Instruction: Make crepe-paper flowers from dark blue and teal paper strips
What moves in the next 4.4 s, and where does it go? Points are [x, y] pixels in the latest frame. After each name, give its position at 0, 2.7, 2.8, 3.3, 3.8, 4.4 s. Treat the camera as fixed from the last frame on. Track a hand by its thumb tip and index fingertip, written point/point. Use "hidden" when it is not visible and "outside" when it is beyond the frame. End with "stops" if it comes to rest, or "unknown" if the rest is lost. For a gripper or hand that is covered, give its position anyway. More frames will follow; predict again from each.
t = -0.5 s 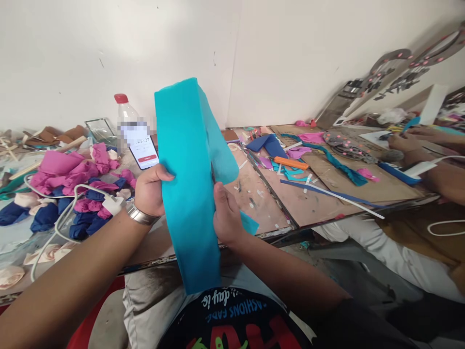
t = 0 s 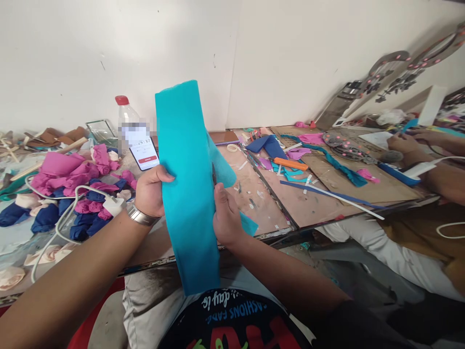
left hand: [179, 174]/[193, 151] [179, 178]/[195, 159] [180, 178]/[194, 156] [173, 163]/[190, 147] [172, 168]/[187, 146] [172, 166]/[184, 143]
right hand: [220, 183]/[217, 204] [219, 181]/[199, 178] [220, 181]/[199, 181] [207, 191]/[196, 188] stops

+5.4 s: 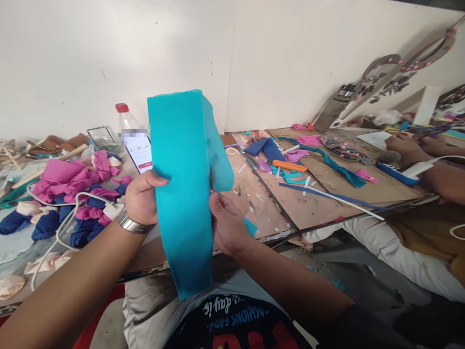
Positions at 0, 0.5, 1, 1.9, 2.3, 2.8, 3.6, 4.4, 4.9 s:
wide teal crepe-paper strip: [183, 194] [183, 194] [186, 197] [188, 199] [187, 201] [188, 202] [189, 209] [199, 212] [201, 211]
narrower teal crepe-paper strip: [223, 177] [223, 174] [226, 175] [229, 174] [230, 169] [229, 169] [225, 217] [233, 220] [236, 219]
small red thread snips: [211, 185] [211, 185] [215, 180] [216, 177] [217, 176] [217, 174] [199, 171] [200, 177] [202, 178]
left hand: [173, 178]/[185, 148] [174, 179]/[188, 151] [174, 181]/[188, 159] [176, 184]/[192, 165] [176, 184]/[191, 167] [178, 182]/[191, 165] [174, 149]/[177, 139] [165, 99]/[186, 104] [178, 139]/[197, 128]

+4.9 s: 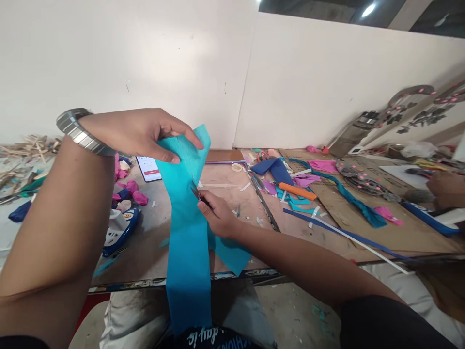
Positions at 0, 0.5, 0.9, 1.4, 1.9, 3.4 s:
wide teal crepe-paper strip: [189, 233] [192, 235] [195, 236] [196, 236] [198, 237] [202, 243]
narrower teal crepe-paper strip: [224, 247] [220, 251] [218, 253] [217, 254] [217, 254] [221, 257]
right hand: [197, 202]/[194, 204] [197, 200]/[189, 202] [199, 197]/[193, 202] [199, 196]/[201, 207] [201, 196]/[201, 206] [205, 191]/[203, 202]

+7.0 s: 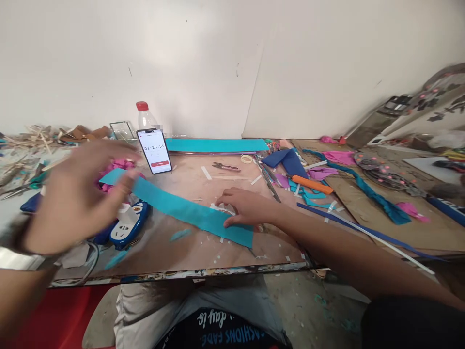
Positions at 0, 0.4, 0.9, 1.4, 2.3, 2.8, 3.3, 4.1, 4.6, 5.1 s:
narrower teal crepe-paper strip: [178, 207] [171, 198] [166, 196] [165, 198] [161, 204] stops
right hand: [225, 225]/[217, 206] [226, 205]/[223, 205] [232, 201]/[231, 200] [224, 200]/[222, 199] [225, 199]/[224, 197] [222, 201]/[224, 201] [227, 199]/[220, 199] [225, 203]/[216, 204] stops

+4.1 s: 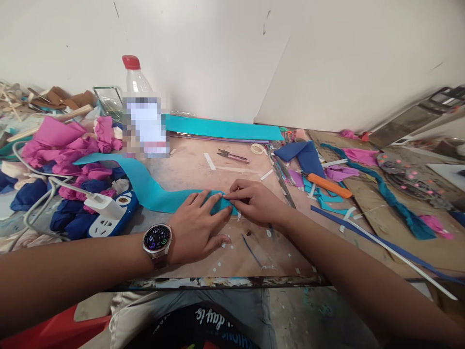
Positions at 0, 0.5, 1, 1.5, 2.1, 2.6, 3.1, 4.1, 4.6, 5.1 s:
left hand: [231, 239]/[232, 209] [231, 238]/[230, 206] [231, 237]/[229, 205] [231, 238]/[227, 205] [231, 238]/[228, 207] [230, 238]/[229, 205] [231, 238]/[228, 205] [230, 238]/[228, 206] [230, 236]/[223, 203] [231, 236]/[226, 200]

